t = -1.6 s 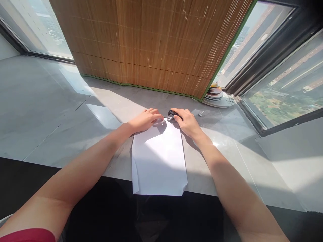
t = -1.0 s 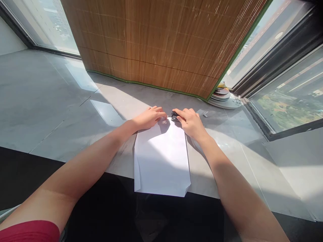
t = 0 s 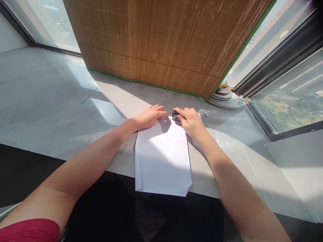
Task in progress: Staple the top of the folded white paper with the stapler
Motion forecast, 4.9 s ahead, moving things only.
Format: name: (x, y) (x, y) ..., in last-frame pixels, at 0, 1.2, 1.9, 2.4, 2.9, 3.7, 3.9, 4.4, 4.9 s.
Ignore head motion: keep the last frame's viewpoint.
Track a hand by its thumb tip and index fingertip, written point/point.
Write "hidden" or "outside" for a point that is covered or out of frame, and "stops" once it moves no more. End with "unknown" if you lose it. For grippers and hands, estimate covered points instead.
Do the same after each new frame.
black stapler with orange button: (177, 115) (178, 114) (178, 114) (179, 114) (179, 115) (176, 114) (178, 114) (184, 115) (187, 114)
right hand: (179, 115)/(172, 111) (181, 112)/(175, 108) (181, 112)/(176, 109) (181, 113)/(176, 109) (181, 114)/(177, 110) (180, 115)/(174, 109) (181, 115)/(175, 109) (188, 113)/(182, 109) (190, 111)/(184, 110)

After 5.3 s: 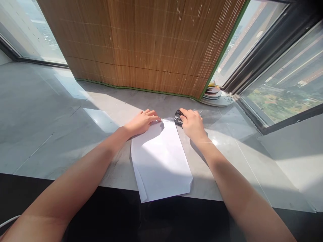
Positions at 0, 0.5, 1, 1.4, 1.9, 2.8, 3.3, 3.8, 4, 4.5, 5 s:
folded white paper: (160, 161) (161, 160) (158, 161) (157, 161) (154, 162) (155, 162) (157, 162) (155, 164) (152, 163) (152, 163) (157, 160)
black stapler with orange button: (180, 117) (179, 118) (178, 119) (178, 121) (178, 121) (178, 121) (187, 119) (183, 120) (183, 118) (157, 124) (161, 126)
left hand: (153, 120)/(161, 122) (152, 120)/(162, 122) (150, 120)/(161, 120) (161, 127)/(170, 125) (162, 130)/(173, 129) (160, 129)/(172, 130) (158, 130)/(169, 134) (162, 130)/(171, 132) (160, 122)/(166, 117) (141, 103)/(144, 107) (138, 103)/(140, 106)
right hand: (182, 114)/(177, 112) (181, 116)/(175, 113) (178, 113)/(173, 115) (176, 115)/(172, 116) (173, 119)/(169, 116) (172, 120)/(168, 118) (165, 125)/(166, 120) (184, 123)/(181, 116) (185, 122)/(185, 118) (159, 129)/(164, 130) (165, 132)/(166, 132)

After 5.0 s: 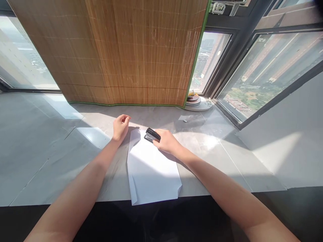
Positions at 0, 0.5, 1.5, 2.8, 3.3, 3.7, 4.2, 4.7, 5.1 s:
folded white paper: (152, 169) (192, 164) (193, 163) (144, 160) (120, 159) stops
black stapler with orange button: (153, 136) (190, 135) (193, 137) (151, 135) (126, 133) (123, 134) stops
left hand: (129, 119)/(132, 121) (126, 118)/(129, 119) (127, 119)/(130, 120) (68, 114)/(75, 126) (43, 120)/(61, 128) (56, 114)/(69, 124) (80, 111)/(81, 120) (120, 121)/(121, 121) (124, 131)/(123, 131)
right hand: (156, 142)/(157, 141) (190, 140)/(191, 138) (195, 116)/(197, 122) (145, 122)/(142, 121) (121, 121)/(115, 120) (160, 115)/(171, 118) (189, 119)/(196, 122) (190, 120)/(193, 123) (191, 119)/(193, 122)

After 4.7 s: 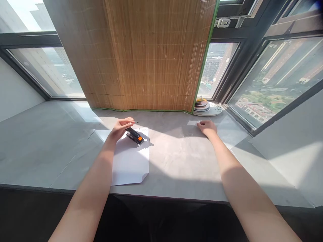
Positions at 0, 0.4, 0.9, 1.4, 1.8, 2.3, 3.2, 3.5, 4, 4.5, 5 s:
folded white paper: (130, 158) (130, 158) (152, 160) (158, 161) (166, 157) stops
black stapler with orange button: (135, 136) (135, 136) (152, 136) (163, 135) (166, 132) (164, 136) (166, 136) (166, 136) (165, 135) (164, 135) (168, 127)
left hand: (133, 124)/(134, 124) (136, 133)/(135, 133) (154, 133)/(153, 134) (150, 127)/(149, 129) (155, 145)/(156, 135) (156, 145)/(155, 133) (154, 145)/(154, 135) (155, 145)/(153, 135) (154, 145)/(154, 136) (154, 145)/(154, 136) (140, 115)/(152, 120)
right hand: (198, 124)/(202, 128) (199, 124)/(202, 127) (163, 135)/(167, 133) (165, 141)/(165, 137) (168, 137)/(169, 135) (168, 138)/(164, 135) (176, 138)/(169, 132) (175, 137)/(169, 132) (168, 140)/(167, 138) (165, 140)/(163, 135) (170, 129)/(166, 126)

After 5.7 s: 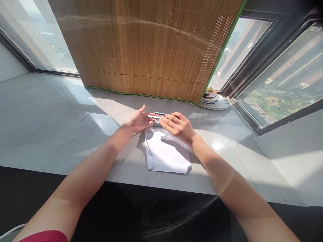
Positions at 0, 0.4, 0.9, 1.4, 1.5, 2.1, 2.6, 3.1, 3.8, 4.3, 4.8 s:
black stapler with orange button: (160, 119) (172, 117) (168, 126) (166, 127) (169, 127) stops
left hand: (147, 103)/(153, 115) (144, 106)/(145, 109) (150, 112)/(149, 106) (161, 124)/(157, 112) (162, 125)/(158, 113) (132, 111)/(137, 108) (132, 112)/(137, 109) (144, 111)/(146, 112) (156, 126)/(157, 127) (154, 126)/(153, 128) (154, 127)/(156, 124)
right hand: (164, 125)/(158, 124) (172, 121)/(169, 116) (168, 129)/(167, 125) (163, 126)/(156, 120) (163, 125)/(156, 121) (210, 115)/(210, 114) (209, 115)/(208, 113) (171, 123)/(169, 118) (168, 129)/(166, 127) (168, 129)/(169, 128) (167, 130)/(166, 127)

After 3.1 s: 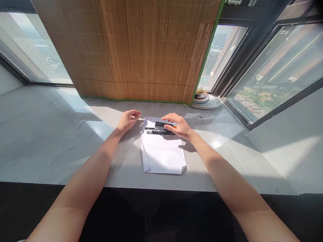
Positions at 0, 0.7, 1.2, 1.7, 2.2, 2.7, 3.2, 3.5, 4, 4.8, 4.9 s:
folded white paper: (163, 148) (163, 148) (163, 148) (163, 148) (163, 148) (163, 148) (157, 143) (157, 142) (162, 147) stops
black stapler with orange button: (163, 128) (163, 128) (163, 128) (163, 128) (169, 117) (187, 118) (184, 120) (183, 123) (183, 123) (181, 121) (181, 121)
left hand: (139, 116)/(141, 116) (151, 129)/(152, 130) (149, 130)/(148, 131) (149, 130)/(151, 127) (151, 121)/(150, 123) (144, 121)/(143, 121) (143, 116)/(143, 118) (143, 114)/(143, 115) (152, 122)/(151, 123) (152, 126)/(155, 123) (152, 126)/(155, 123)
right hand: (165, 126)/(162, 121) (162, 131)/(161, 129) (162, 131)/(163, 130) (161, 132)/(160, 129) (166, 120)/(170, 119) (188, 120)/(185, 117) (186, 122)/(184, 121) (185, 123)/(181, 122) (180, 112)/(187, 123) (181, 111)/(183, 122) (181, 111)/(182, 121)

